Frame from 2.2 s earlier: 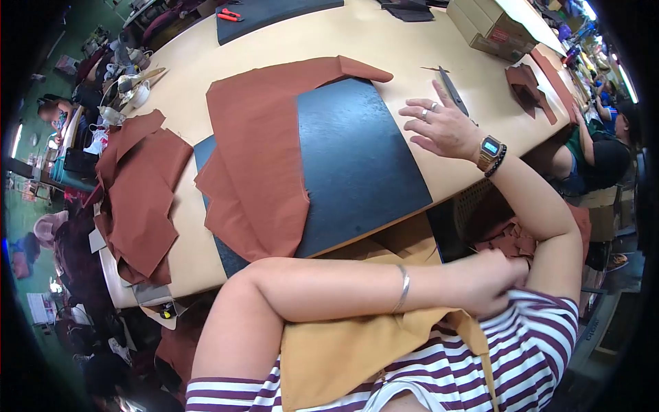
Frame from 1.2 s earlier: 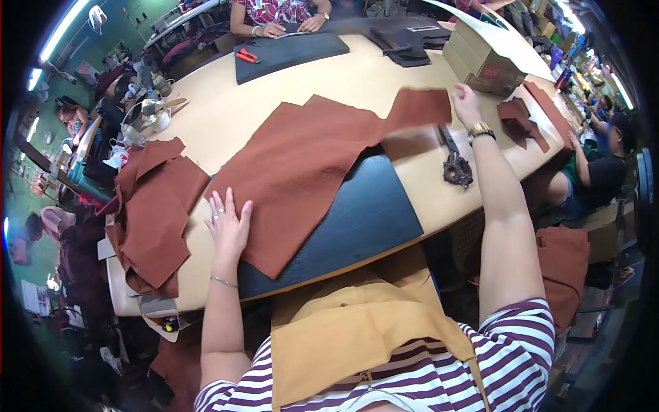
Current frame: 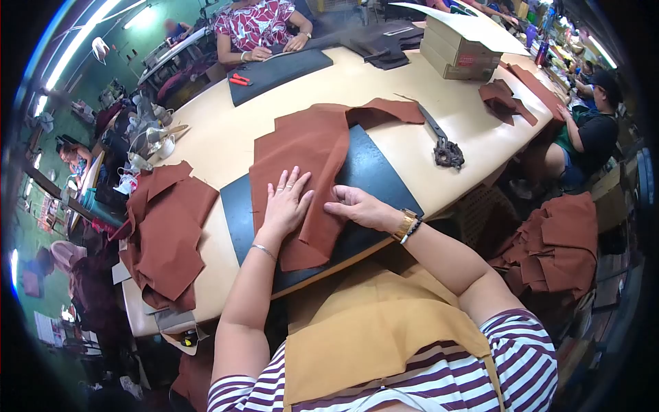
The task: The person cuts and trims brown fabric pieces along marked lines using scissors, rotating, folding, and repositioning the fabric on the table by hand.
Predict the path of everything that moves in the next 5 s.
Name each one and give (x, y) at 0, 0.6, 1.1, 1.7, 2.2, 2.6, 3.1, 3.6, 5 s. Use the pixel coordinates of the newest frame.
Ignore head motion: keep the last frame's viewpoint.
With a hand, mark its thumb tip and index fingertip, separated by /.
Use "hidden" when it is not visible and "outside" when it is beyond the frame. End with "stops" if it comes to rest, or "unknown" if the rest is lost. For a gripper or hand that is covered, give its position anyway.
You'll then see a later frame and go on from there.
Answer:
large brown fabric piece with two straps: (304, 165) (270, 181) (264, 184) (265, 185) (265, 186) (266, 186) (266, 187) hidden (324, 151)
large scissors with cloth-wrapped handles: (440, 137) (439, 136) (447, 148) (409, 229) (410, 232) (410, 226) (410, 224) (409, 221) (422, 205)
left hand: (310, 195)/(304, 174) (257, 190)/(243, 167) (355, 200)/(355, 179) (349, 210)/(349, 189) unknown
right hand: (325, 207)/(320, 203) (441, 149)/(447, 144) (452, 163)/(450, 171) (427, 244)/(417, 260) (419, 250)/(419, 260) (418, 242)/(418, 251) (417, 240)/(416, 247) (415, 238)/(416, 243) (432, 221)/(429, 231)

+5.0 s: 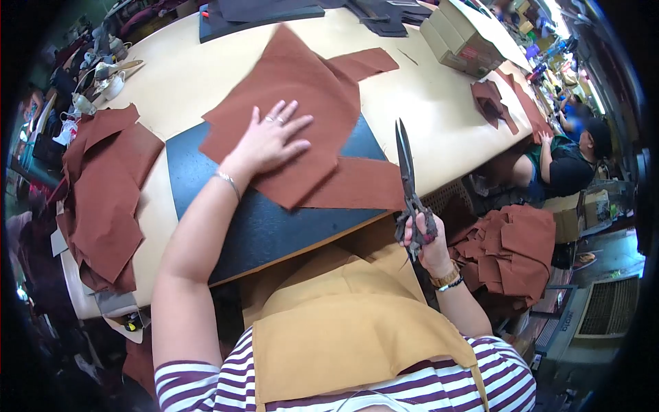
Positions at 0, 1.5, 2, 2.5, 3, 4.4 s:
large brown fabric piece with two straps: (299, 108) (272, 90) (266, 93) (265, 94) (264, 95) (270, 106)
large scissors with cloth-wrapped handles: (411, 196) (352, 234) (348, 229) (351, 229) (360, 235) (355, 227)
left hand: (301, 145)/(300, 114) (270, 177)/(270, 157) (289, 187)/(257, 144) (294, 192)/(255, 146) (292, 193)/(254, 146) (290, 189)/(273, 141)
right hand: (418, 214)/(411, 224) (378, 243)/(368, 256) (381, 237)/(365, 252) (375, 245)/(366, 255) (372, 252)/(374, 258) (368, 247)/(373, 253)

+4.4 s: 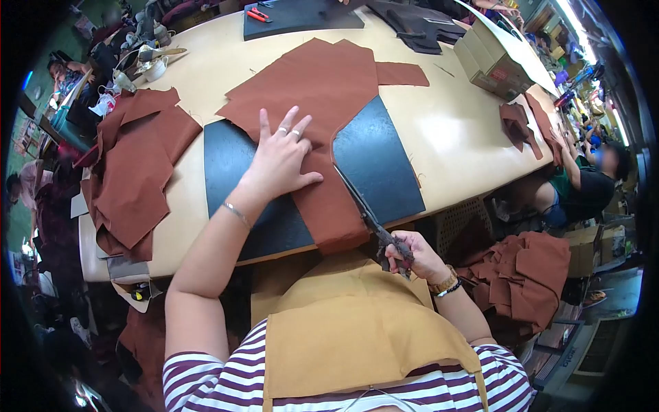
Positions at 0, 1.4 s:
left hand: (319, 184)/(308, 138) (332, 205)/(310, 148)

